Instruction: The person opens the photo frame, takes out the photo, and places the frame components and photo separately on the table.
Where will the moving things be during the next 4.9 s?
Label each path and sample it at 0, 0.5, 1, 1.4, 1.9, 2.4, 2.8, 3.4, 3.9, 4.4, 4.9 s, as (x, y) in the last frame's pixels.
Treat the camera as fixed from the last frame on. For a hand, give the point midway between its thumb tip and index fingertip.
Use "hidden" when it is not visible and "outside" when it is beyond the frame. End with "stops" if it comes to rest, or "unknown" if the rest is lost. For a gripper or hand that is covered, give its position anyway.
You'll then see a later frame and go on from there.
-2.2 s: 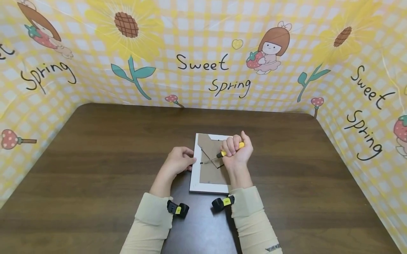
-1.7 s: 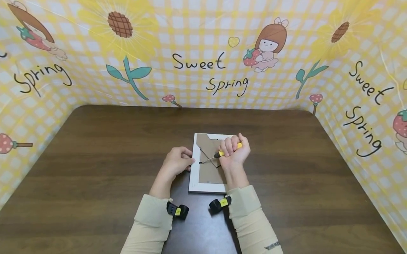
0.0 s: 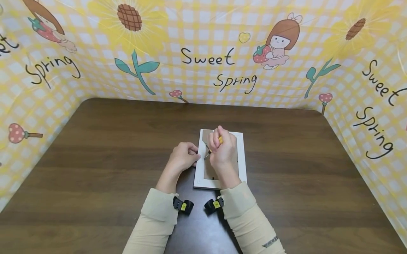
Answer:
yellow-handled screwdriver: (215, 145) (204, 144) (219, 145) (223, 143) (238, 139) (264, 137) (270, 143) (263, 141) stops
left hand: (193, 154) (194, 154) (193, 154) (194, 155) (194, 155) (194, 154) (186, 154) (190, 170) (192, 171) (193, 168) (192, 162)
right hand: (213, 136) (199, 139) (221, 132) (229, 129) (243, 123) (262, 112) (250, 121) (237, 132) (234, 136) (235, 136) (239, 136)

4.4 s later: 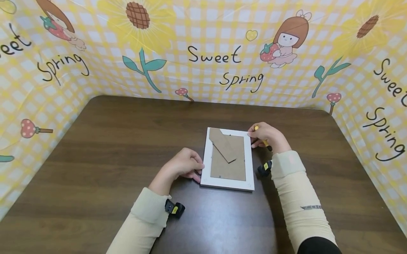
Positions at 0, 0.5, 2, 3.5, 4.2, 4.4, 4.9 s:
white photo frame with cardboard back: (228, 157) (228, 155) (229, 151) (234, 151) stops
yellow-handled screwdriver: (266, 143) (268, 142) (268, 140) (274, 150) (281, 141) (272, 138) (255, 128)
left hand: (197, 166) (197, 160) (197, 146) (202, 138) (187, 142) (188, 144) (194, 145)
right hand: (240, 135) (245, 136) (252, 138) (259, 150) (255, 134) (248, 130) (242, 131)

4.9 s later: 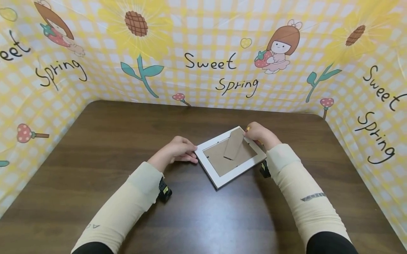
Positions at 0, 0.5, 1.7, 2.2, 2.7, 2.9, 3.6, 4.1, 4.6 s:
yellow-handled screwdriver: (251, 132) (250, 131) (256, 142) (260, 145) (278, 145) (273, 134) (232, 141) (230, 143) (228, 143)
left hand: (190, 148) (191, 147) (193, 141) (194, 139) (190, 136) (190, 134) (191, 141) (193, 143) (194, 146)
right hand: (238, 134) (239, 135) (245, 146) (246, 149) (251, 131) (252, 115) (241, 129) (237, 132) (236, 132)

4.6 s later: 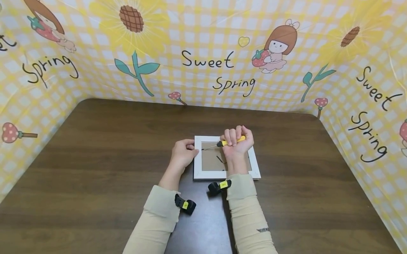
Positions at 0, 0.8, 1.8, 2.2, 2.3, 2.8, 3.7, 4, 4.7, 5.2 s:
yellow-handled screwdriver: (226, 143) (224, 143) (200, 137) (203, 135) (205, 136) (216, 140) (248, 134) (260, 133) (309, 140) (304, 148)
right hand: (234, 132) (230, 132) (195, 130) (198, 128) (203, 127) (227, 127) (263, 125) (277, 125) (314, 128) (296, 144)

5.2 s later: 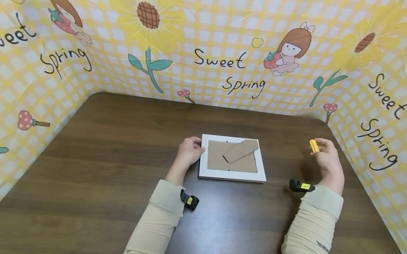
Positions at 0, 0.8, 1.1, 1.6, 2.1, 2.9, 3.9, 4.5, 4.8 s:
yellow-handled screwdriver: (316, 150) (310, 154) (315, 160) stops
left hand: (196, 144) (197, 144) (196, 144) (194, 152) (195, 161) (195, 158) (194, 154) (192, 147) (191, 146)
right hand: (304, 147) (302, 152) (305, 143) (272, 128) (249, 141) (250, 145) (253, 148) (254, 151) (255, 152)

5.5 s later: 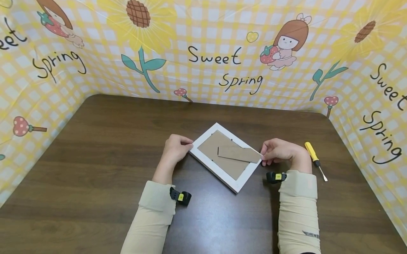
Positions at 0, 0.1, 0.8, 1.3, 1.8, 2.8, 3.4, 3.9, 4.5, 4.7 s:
left hand: (186, 143) (186, 143) (187, 156) (193, 160) (193, 156) (193, 147) (193, 147) (194, 158) stops
right hand: (255, 157) (255, 158) (246, 146) (243, 150) (242, 151) (236, 151) (233, 150) (231, 150) (232, 153) (232, 156)

